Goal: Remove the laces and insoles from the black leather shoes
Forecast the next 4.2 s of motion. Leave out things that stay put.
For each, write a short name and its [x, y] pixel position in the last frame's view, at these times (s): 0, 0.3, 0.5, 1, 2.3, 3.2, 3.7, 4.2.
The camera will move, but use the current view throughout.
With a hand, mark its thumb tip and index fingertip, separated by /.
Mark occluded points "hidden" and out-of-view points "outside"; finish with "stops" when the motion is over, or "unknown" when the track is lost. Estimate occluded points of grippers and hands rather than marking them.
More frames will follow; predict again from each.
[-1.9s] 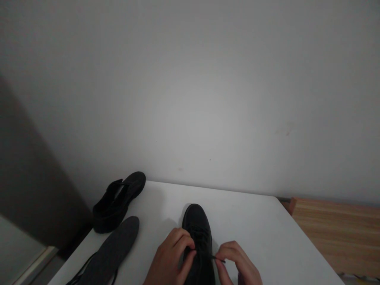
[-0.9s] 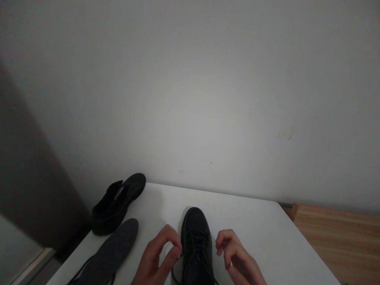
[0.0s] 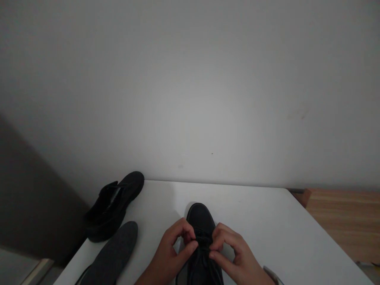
left hand: [196, 242]/[192, 244] [197, 242]/[193, 244] [197, 242]/[194, 245] [197, 243]/[194, 245] [197, 243]/[194, 246] [196, 243]/[194, 246] [197, 243]/[193, 246] [190, 228]/[189, 233]
right hand: [209, 251]/[213, 257] [210, 250]/[213, 256] [211, 248]/[215, 254] [211, 255]/[211, 252] [214, 250]/[211, 248] [224, 237]/[221, 243] [224, 255]/[217, 257] [237, 259]/[216, 257]

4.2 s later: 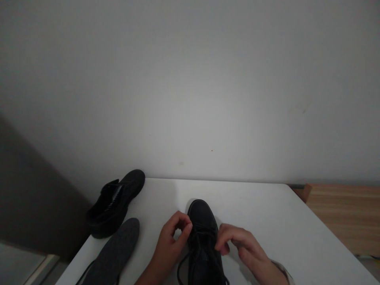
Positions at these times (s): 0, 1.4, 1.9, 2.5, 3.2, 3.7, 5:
left hand: [191, 223]/[190, 228] [184, 226]/[189, 212] stops
right hand: [237, 251]/[217, 250] [217, 232]/[221, 241] [213, 237]/[219, 245] [217, 232]/[221, 240] [218, 234]/[217, 236] [220, 233]/[220, 236] [218, 232]/[219, 238]

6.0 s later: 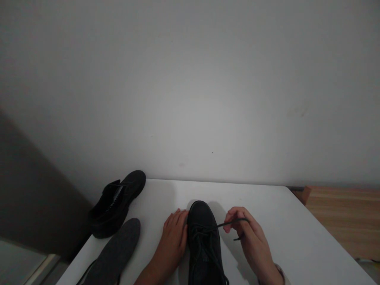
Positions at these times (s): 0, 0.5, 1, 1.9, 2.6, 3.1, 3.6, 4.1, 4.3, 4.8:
right hand: [238, 213]/[228, 217] [238, 227]/[228, 230] [212, 234]/[217, 236] [216, 227]/[220, 236] [218, 225]/[218, 228] [217, 224]/[219, 234] [221, 219]/[224, 233] [214, 239]/[218, 237] [214, 236]/[219, 238] [216, 238]/[222, 238]

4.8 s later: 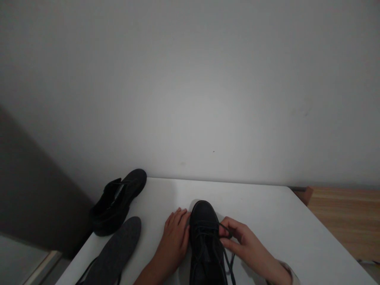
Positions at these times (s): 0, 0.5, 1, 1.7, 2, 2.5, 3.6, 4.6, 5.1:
right hand: [218, 238]/[224, 238] [218, 232]/[225, 238] [220, 225]/[226, 233] [227, 217]/[228, 228] [228, 216]/[229, 227] [228, 214]/[229, 227] [219, 233]/[222, 229] [222, 227]/[224, 235] [225, 221]/[224, 231]

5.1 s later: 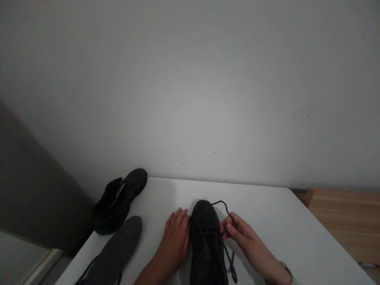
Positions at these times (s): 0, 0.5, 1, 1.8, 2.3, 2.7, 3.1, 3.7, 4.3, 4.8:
left hand: [185, 229]/[192, 218] [185, 229]/[192, 218] [186, 228]/[192, 218] [185, 229]/[192, 218] [186, 229]/[191, 218] [188, 221]/[193, 219] [196, 233]/[197, 238] [208, 271]/[194, 255] [194, 259]/[191, 253] [197, 257]/[196, 241]

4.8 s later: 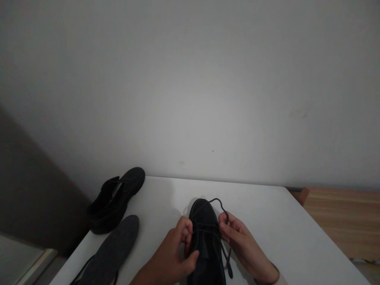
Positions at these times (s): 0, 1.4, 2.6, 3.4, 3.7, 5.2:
black shoelace: [214, 230] [216, 229] [218, 226] [212, 226] [209, 226] [207, 226]
left hand: [194, 255]/[193, 239] [191, 223]/[189, 236] [191, 228]/[192, 231] [192, 227]/[193, 231] [190, 224]/[192, 229] [190, 223]/[189, 232]
right hand: [220, 221]/[221, 226] [229, 211]/[219, 208] [253, 210]/[247, 208] [219, 219]/[220, 224] [216, 221]/[216, 226] [215, 221]/[215, 226]

